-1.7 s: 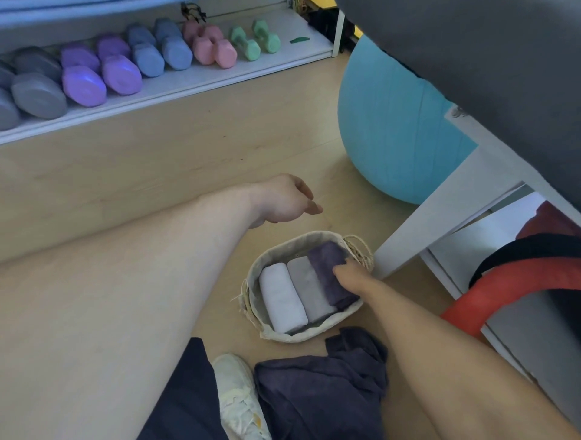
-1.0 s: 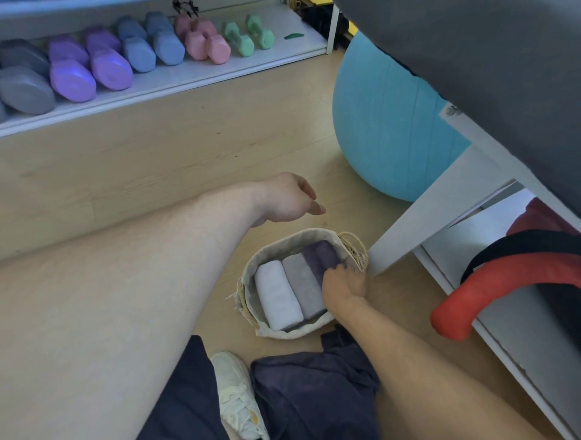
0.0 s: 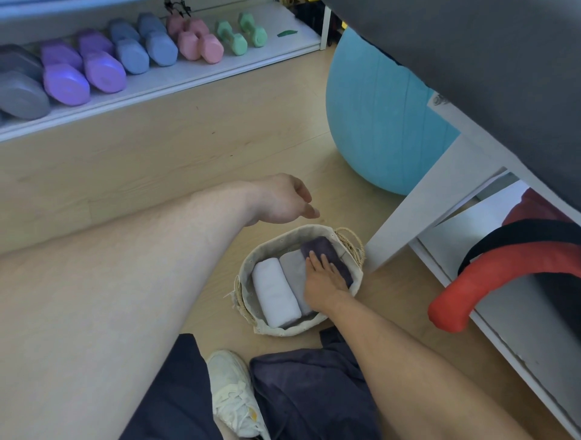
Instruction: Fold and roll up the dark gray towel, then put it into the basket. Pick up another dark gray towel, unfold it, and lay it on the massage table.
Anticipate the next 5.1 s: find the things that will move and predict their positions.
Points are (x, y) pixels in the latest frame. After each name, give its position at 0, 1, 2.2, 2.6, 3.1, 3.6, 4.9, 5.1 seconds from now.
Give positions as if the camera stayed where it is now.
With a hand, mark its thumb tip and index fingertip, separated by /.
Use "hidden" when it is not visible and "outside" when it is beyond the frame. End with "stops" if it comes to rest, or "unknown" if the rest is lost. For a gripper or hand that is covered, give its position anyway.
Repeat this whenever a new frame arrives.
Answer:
rolled dark gray towel: (328, 257) (324, 258) (337, 274) stops
dark gray towel with logo: (313, 390) (313, 390) (313, 390) (313, 390) (313, 389) (307, 399) (389, 327) (430, 321)
left hand: (321, 212)/(311, 201) (330, 217)/(319, 205) (414, 282)/(402, 246) (423, 365)/(414, 299) (396, 370)/(391, 313) (362, 361)/(378, 299) outside/(469, 273) (529, 341)/(496, 275)
right hand: (313, 281)/(310, 253) (318, 281)/(329, 260) (330, 380)/(336, 377) (357, 429)/(364, 409) (357, 435)/(365, 403) (347, 355)/(350, 369) (559, 261)/(542, 268) outside

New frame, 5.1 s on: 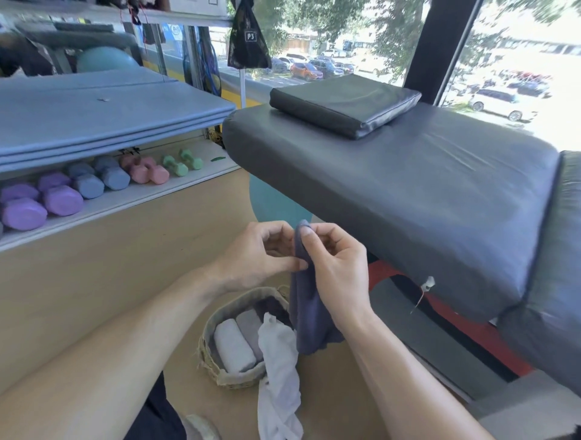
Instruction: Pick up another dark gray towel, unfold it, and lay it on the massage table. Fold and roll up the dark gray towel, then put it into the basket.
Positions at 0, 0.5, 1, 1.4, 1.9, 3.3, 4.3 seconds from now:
dark gray towel with logo: (310, 299) (340, 307) (466, 327) (520, 283) (512, 267) (517, 270) (511, 255)
left hand: (306, 266)/(297, 251) (345, 235)/(355, 238) (348, 221)/(365, 228) (380, 168)/(407, 176) (382, 146)/(399, 152) (451, 168)/(422, 153) (411, 156)/(408, 152)
right hand: (305, 229)/(299, 238) (373, 205)/(374, 215) (498, 243)/(498, 252) outside outside outside outside

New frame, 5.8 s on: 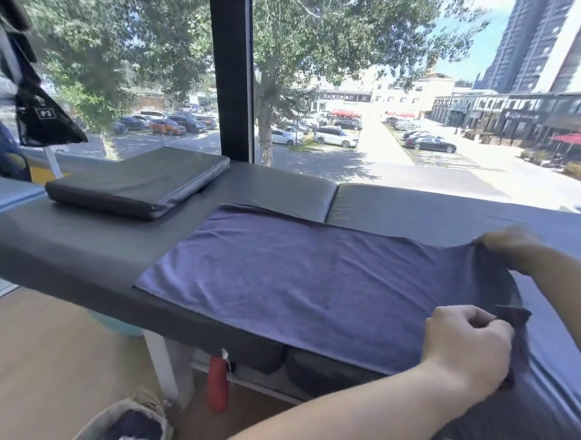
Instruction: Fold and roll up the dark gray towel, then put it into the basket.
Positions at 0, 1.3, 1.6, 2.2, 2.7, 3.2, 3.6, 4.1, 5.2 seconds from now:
dark gray towel with logo: (331, 286) (253, 273) (251, 271) (254, 273) (258, 265) (257, 265) (246, 256) (234, 257) (254, 277)
right hand: (475, 245)/(486, 255) (227, 202)/(225, 195) (225, 199)/(231, 195) (231, 213)/(243, 215) (296, 208)/(312, 216) (295, 233)/(303, 231) (301, 226)/(324, 233) (315, 282)/(326, 274) (292, 219)/(301, 226)

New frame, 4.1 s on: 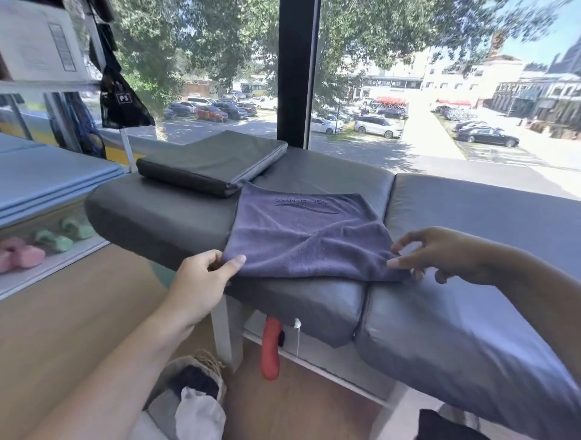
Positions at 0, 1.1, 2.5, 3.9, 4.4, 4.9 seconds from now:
dark gray towel with logo: (310, 236) (316, 259) (312, 264) (319, 253) (314, 249) (308, 248)
left hand: (243, 256)/(228, 279) (253, 212)/(236, 203) (266, 206)/(256, 202) (324, 288)/(310, 236) (234, 293)/(270, 271) (238, 293)/(261, 270)
right hand: (389, 267)/(396, 261) (355, 205)/(363, 214) (328, 209)/(329, 198) (322, 237)/(319, 218) (342, 317)/(325, 264) (378, 281)/(337, 258)

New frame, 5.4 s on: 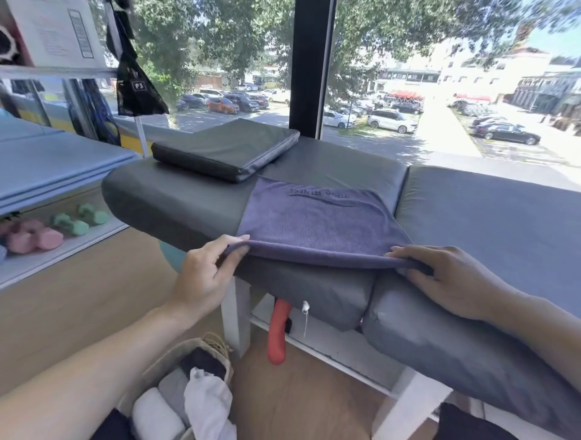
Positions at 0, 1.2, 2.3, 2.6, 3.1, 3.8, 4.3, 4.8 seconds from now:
dark gray towel with logo: (318, 227) (326, 235) (332, 233) (337, 234) (338, 236) (338, 234) (308, 227) (285, 236)
left hand: (243, 243)/(250, 244) (260, 201)/(255, 203) (327, 217)/(312, 194) (346, 250)/(322, 208) (349, 258)/(322, 209) (305, 217)/(269, 195) (243, 196)/(245, 185) (240, 202)/(246, 190)
right hand: (404, 268)/(387, 259) (372, 212)/(379, 211) (358, 205)/(363, 177) (357, 225)/(365, 207) (371, 214)/(390, 228) (388, 208)/(378, 204) (318, 162)/(320, 156) (258, 190)/(259, 174)

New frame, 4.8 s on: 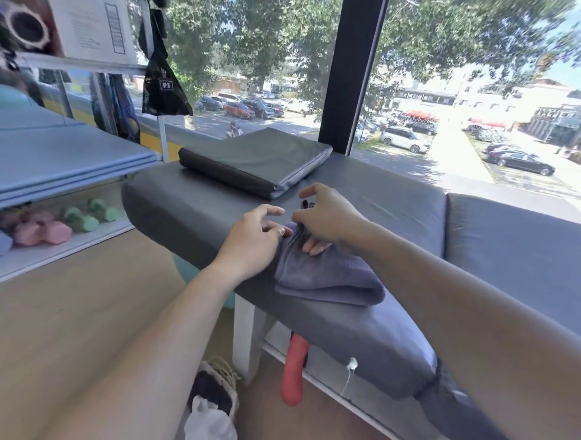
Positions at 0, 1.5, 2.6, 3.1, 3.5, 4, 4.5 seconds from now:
dark gray towel with logo: (327, 270) (329, 265) (346, 274) (345, 274) (345, 273) (336, 281) (345, 252)
left hand: (279, 226)/(286, 212) (300, 238)/(284, 215) (326, 238)/(322, 229) (291, 235)/(307, 222) (294, 228)/(310, 224) (289, 238)/(314, 234) (291, 242)/(309, 239)
right hand: (300, 215)/(300, 195) (341, 262)/(380, 279) (363, 245)/(362, 233) (359, 242)/(358, 231) (361, 233)/(354, 228) (354, 336)/(329, 277) (355, 242)/(350, 248)

